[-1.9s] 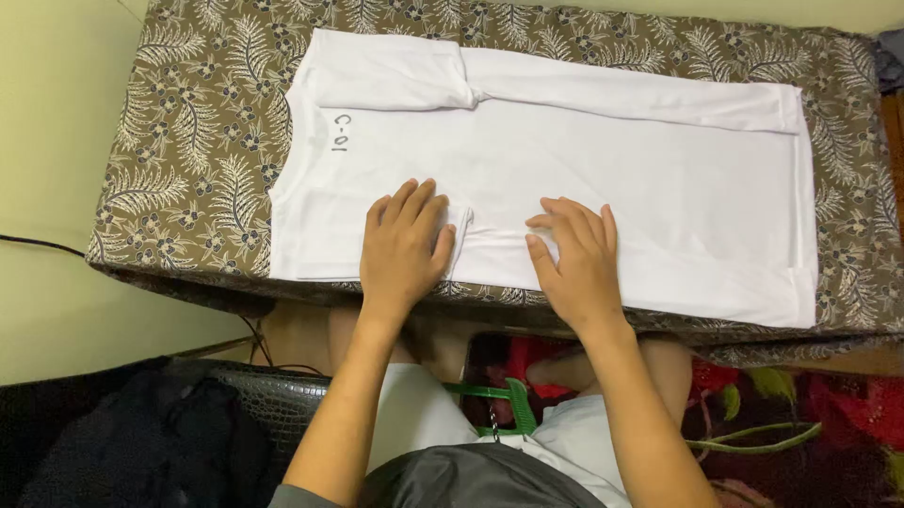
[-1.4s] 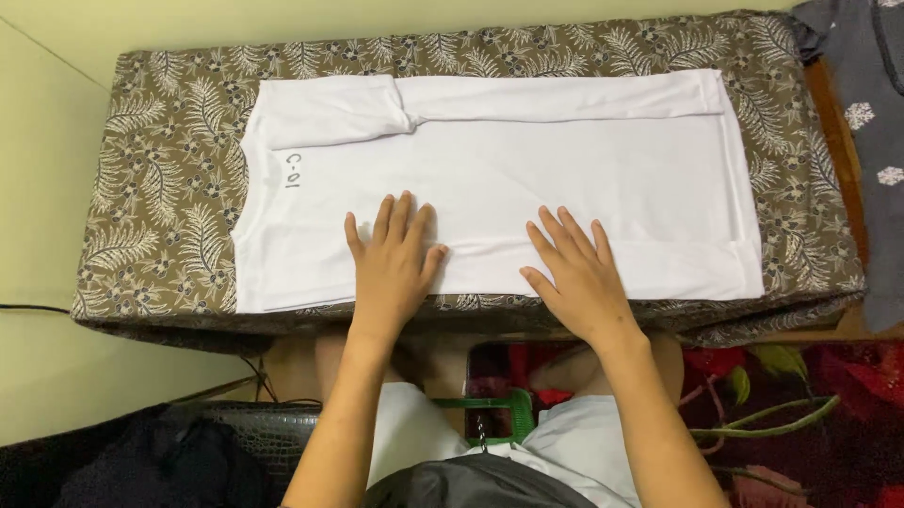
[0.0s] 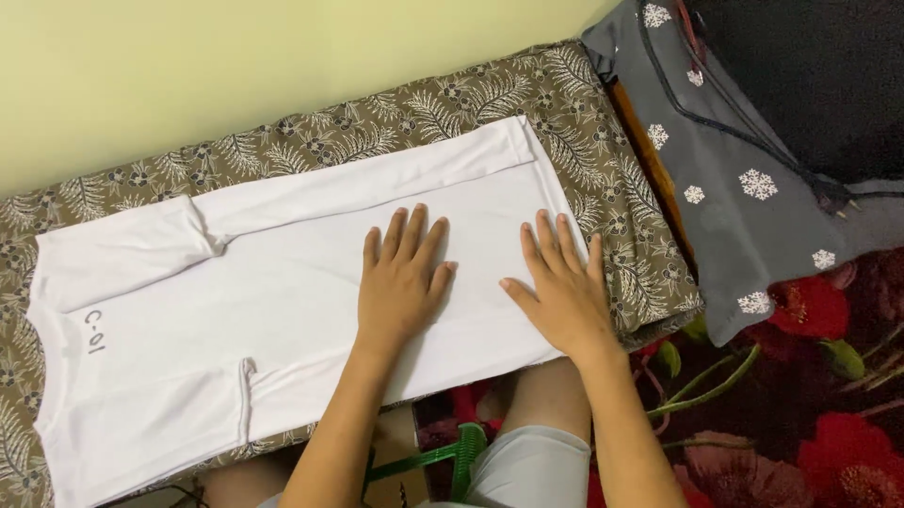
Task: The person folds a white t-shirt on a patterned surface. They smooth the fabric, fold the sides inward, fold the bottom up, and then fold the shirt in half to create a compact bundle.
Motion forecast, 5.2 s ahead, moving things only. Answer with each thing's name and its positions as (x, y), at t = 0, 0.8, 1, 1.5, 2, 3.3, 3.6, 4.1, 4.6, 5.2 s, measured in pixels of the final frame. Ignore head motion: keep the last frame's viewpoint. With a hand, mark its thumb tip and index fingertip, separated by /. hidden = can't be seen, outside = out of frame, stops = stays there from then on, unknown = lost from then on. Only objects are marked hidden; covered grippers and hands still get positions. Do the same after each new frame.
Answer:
white t-shirt: (311, 303) (311, 303) (311, 303) (311, 303) (311, 303) (311, 303) (311, 303) (311, 303) (315, 309) (261, 310)
left hand: (452, 263)/(443, 221) (333, 360)/(321, 322) (303, 385)/(289, 340) (194, 434)/(179, 397) (119, 479)/(77, 439) outside outside/(6, 486) (122, 434)/(88, 397) (29, 334)/(33, 311) (32, 314)/(34, 281)
right hand: (501, 276)/(524, 227) (470, 309)/(482, 262) (464, 302)/(476, 258) (296, 376)/(307, 326) (181, 444)/(189, 381) (189, 440)/(196, 377) (188, 441)/(197, 377) (189, 435)/(194, 376) (114, 338)/(84, 319) (57, 319)/(51, 313)

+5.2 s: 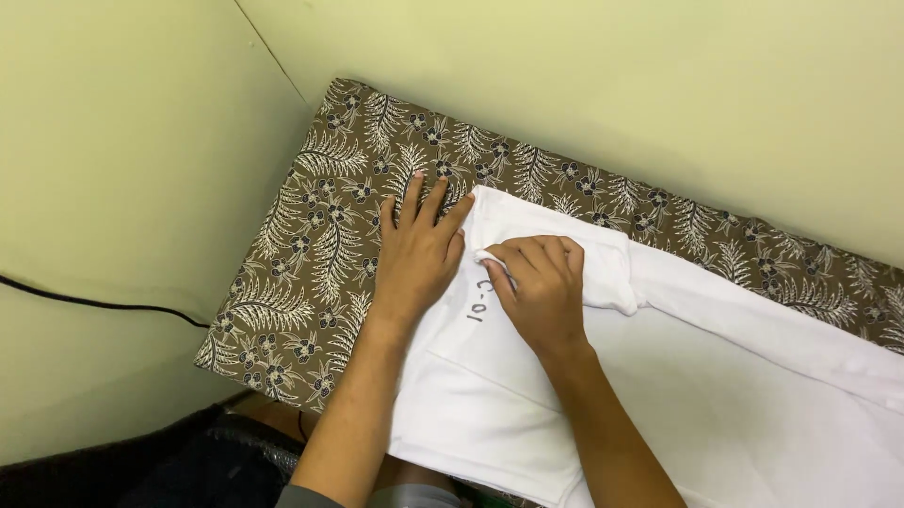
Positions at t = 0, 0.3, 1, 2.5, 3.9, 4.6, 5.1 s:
white t-shirt: (664, 388) (663, 393) (668, 400) (702, 419) (720, 462) (720, 462) (704, 437)
left hand: (458, 232)/(469, 201) (457, 229)/(469, 196) (456, 228)/(458, 208) (519, 230)/(508, 195) outside/(693, 457) outside/(812, 492) outside/(816, 495)
right hand: (486, 258)/(486, 250) (475, 263)/(476, 237) (521, 215)/(515, 177) (572, 246)/(571, 225) outside/(759, 474) outside outside

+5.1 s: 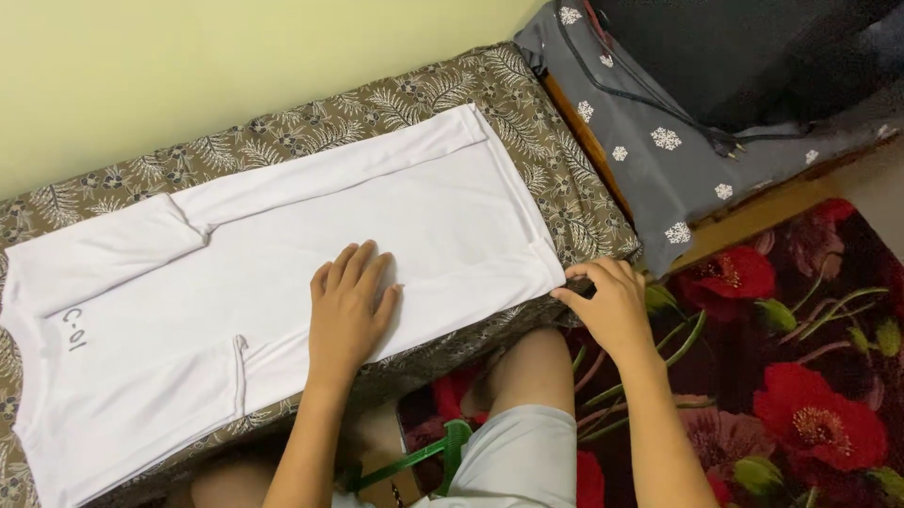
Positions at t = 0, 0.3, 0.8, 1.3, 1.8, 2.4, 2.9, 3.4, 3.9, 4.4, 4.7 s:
left hand: (398, 287)/(389, 257) (394, 285)/(385, 256) (397, 287)/(387, 257) (396, 289)/(386, 258) (400, 294)/(390, 262) (392, 289)/(384, 272) (401, 288)/(366, 260) (399, 290)/(372, 260) (368, 286)/(355, 266) (234, 351)/(237, 336) (220, 368)/(204, 342)
right hand: (553, 292)/(566, 279) (573, 271)/(579, 267) (554, 288)/(561, 276) (574, 266)/(572, 250) (552, 252)/(561, 234) (556, 246)/(563, 234) (486, 289)/(488, 251) (482, 292)/(474, 264) (514, 273)/(517, 243) (385, 324)/(375, 295) (316, 356)/(298, 340)

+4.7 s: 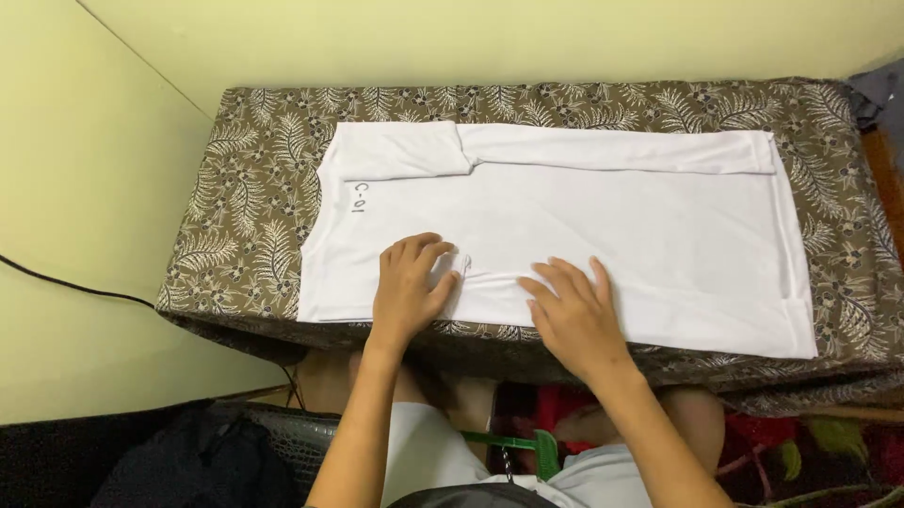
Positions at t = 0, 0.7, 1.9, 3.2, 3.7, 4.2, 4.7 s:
left hand: (455, 275)/(452, 249) (460, 280)/(454, 258) (671, 292)/(663, 284) (678, 293)/(684, 273) (673, 288)/(683, 273) stops
right hand: (533, 304)/(522, 283) (563, 287)/(569, 250) (788, 306)/(794, 300) (776, 303)/(807, 283) (751, 285)/(774, 258) (740, 311)/(755, 273) (729, 304)/(744, 253)

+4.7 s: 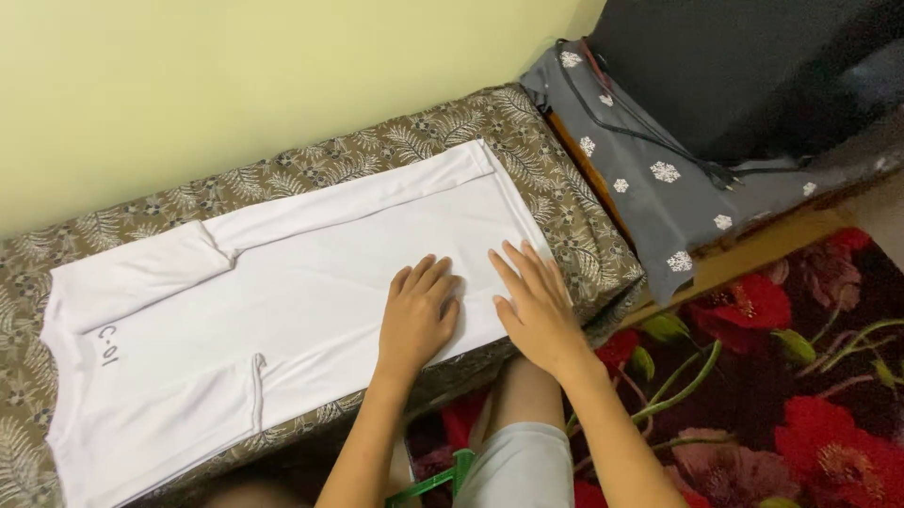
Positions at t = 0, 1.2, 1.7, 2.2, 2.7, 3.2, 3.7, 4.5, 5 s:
left hand: (454, 301)/(458, 282) (365, 354)/(363, 308) (307, 354)/(301, 325) (300, 354)/(292, 323) (223, 365)/(229, 326) (220, 392)/(202, 362) (165, 422)/(145, 387) (224, 384)/(202, 350) (236, 385)/(213, 352)
right hand: (497, 298)/(490, 250) (380, 336)/(388, 295) (401, 313)/(418, 275) (380, 318)/(394, 279) (298, 382)/(304, 335) (251, 415)/(236, 373) (224, 431)/(237, 365) (238, 420)/(235, 365) (415, 287)/(441, 246)

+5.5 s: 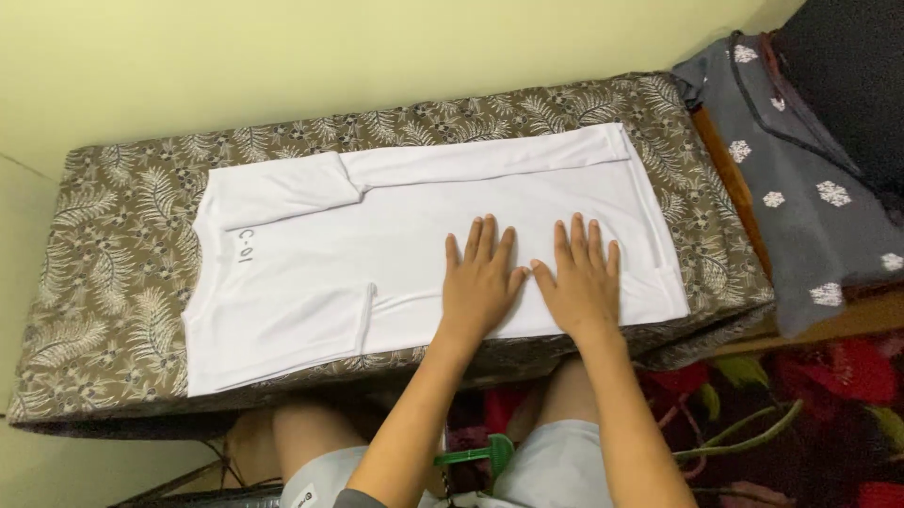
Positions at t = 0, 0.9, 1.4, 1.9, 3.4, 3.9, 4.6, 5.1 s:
white t-shirt: (435, 251) (435, 251) (435, 251) (435, 251) (418, 261) (422, 259) (427, 255) (420, 209)
left hand: (525, 270)/(509, 232) (522, 270)/(508, 235) (517, 269)/(505, 234) (518, 267)/(505, 234) (526, 270)/(511, 235) (523, 268)/(509, 234) (532, 240)/(524, 222) (584, 134)/(582, 108)
right hand: (534, 260)/(560, 225) (635, 245)/(640, 221) (560, 232)/(565, 197) (580, 239)/(588, 206) (694, 310)/(698, 308) (572, 304)/(587, 254) (652, 294)/(676, 261) (640, 282)/(671, 249)

